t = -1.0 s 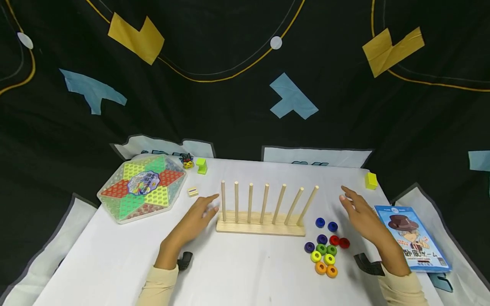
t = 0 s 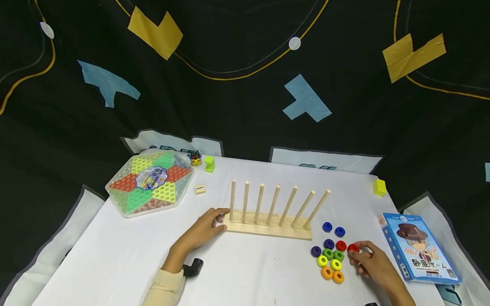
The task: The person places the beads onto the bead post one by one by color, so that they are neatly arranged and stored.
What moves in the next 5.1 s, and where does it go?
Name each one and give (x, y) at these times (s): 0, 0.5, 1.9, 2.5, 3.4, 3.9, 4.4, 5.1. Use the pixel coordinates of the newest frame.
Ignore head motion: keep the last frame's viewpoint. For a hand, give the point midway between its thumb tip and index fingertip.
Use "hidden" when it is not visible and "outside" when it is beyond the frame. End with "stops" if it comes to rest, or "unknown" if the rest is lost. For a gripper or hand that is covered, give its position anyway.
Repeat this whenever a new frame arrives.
red bead: (353, 249) (361, 186) (233, 187) (231, 219) stops
red bead: (341, 246) (341, 246) (341, 246) (341, 246) (339, 244) (353, 220) (319, 172) (239, 177)
right hand: (344, 246) (349, 187) (229, 179) (354, 186) (330, 242) (343, 220) (309, 174) (230, 181)

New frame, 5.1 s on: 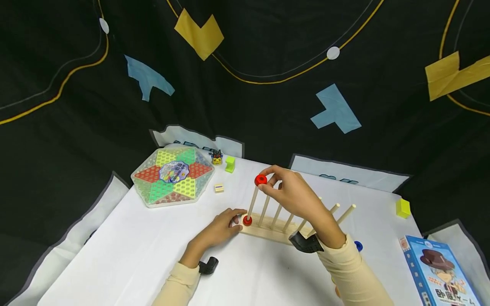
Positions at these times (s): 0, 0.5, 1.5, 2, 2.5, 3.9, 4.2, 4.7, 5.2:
red bead: (261, 180) (259, 182) (248, 217) stops
blue bead: (358, 247) (358, 247) (358, 247) (358, 247) (361, 246) (282, 183) (271, 185) (260, 223) (260, 223)
right hand: (254, 183) (253, 183) (372, 199) (351, 242) (350, 243) (275, 184) (263, 186) (271, 184) (367, 195)

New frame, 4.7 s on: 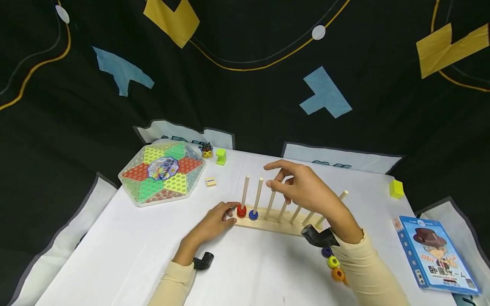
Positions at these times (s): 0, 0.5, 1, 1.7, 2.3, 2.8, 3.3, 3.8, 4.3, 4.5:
blue bead: (339, 226) (339, 226) (339, 226) (351, 209) (338, 166) (271, 174) (259, 185) (254, 212) stops
right hand: (261, 177) (356, 182) (337, 223) (342, 208) (329, 167) (263, 176) (253, 179) (287, 186) (345, 252) (340, 271)

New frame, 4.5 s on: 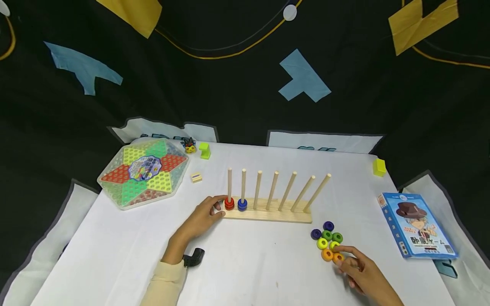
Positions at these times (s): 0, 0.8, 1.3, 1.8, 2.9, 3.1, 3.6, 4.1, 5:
orange bead: (338, 258) (340, 240) (316, 193) (264, 172) (255, 208) stops
orange bead: (327, 255) (327, 255) (327, 255) (327, 255) (327, 255) (327, 255) (327, 255) (326, 255) (329, 228)
right hand: (329, 253) (330, 239) (303, 195) (253, 176) (254, 174) (264, 178) (316, 217) (316, 253) (316, 228)

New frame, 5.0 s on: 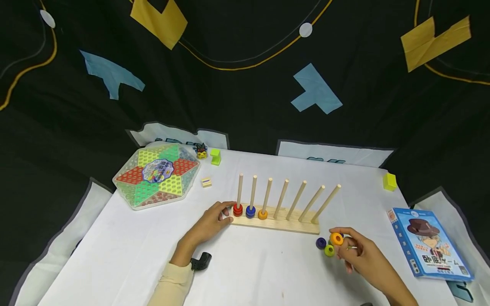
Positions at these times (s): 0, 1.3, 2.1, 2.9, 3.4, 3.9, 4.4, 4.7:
orange bead: (337, 239) (270, 182) (263, 212) stops
yellow bead: (344, 252) (344, 252) (344, 252) (345, 252) (346, 251) (359, 217) (338, 185) (300, 179)
right hand: (325, 238) (261, 179) (321, 198) (334, 249) (334, 249) (345, 214) (323, 185) (288, 181)

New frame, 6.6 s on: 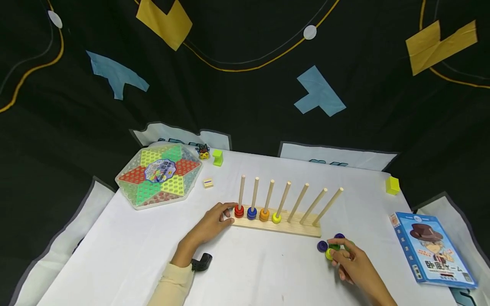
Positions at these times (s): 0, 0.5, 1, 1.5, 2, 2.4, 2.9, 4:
yellow bead: (330, 254) (331, 255) (331, 257) (339, 233) (304, 188) (291, 181) (277, 215) (277, 215)
right hand: (322, 243) (319, 252) (318, 254) (326, 230) (293, 190) (279, 183) (291, 183) (309, 241)

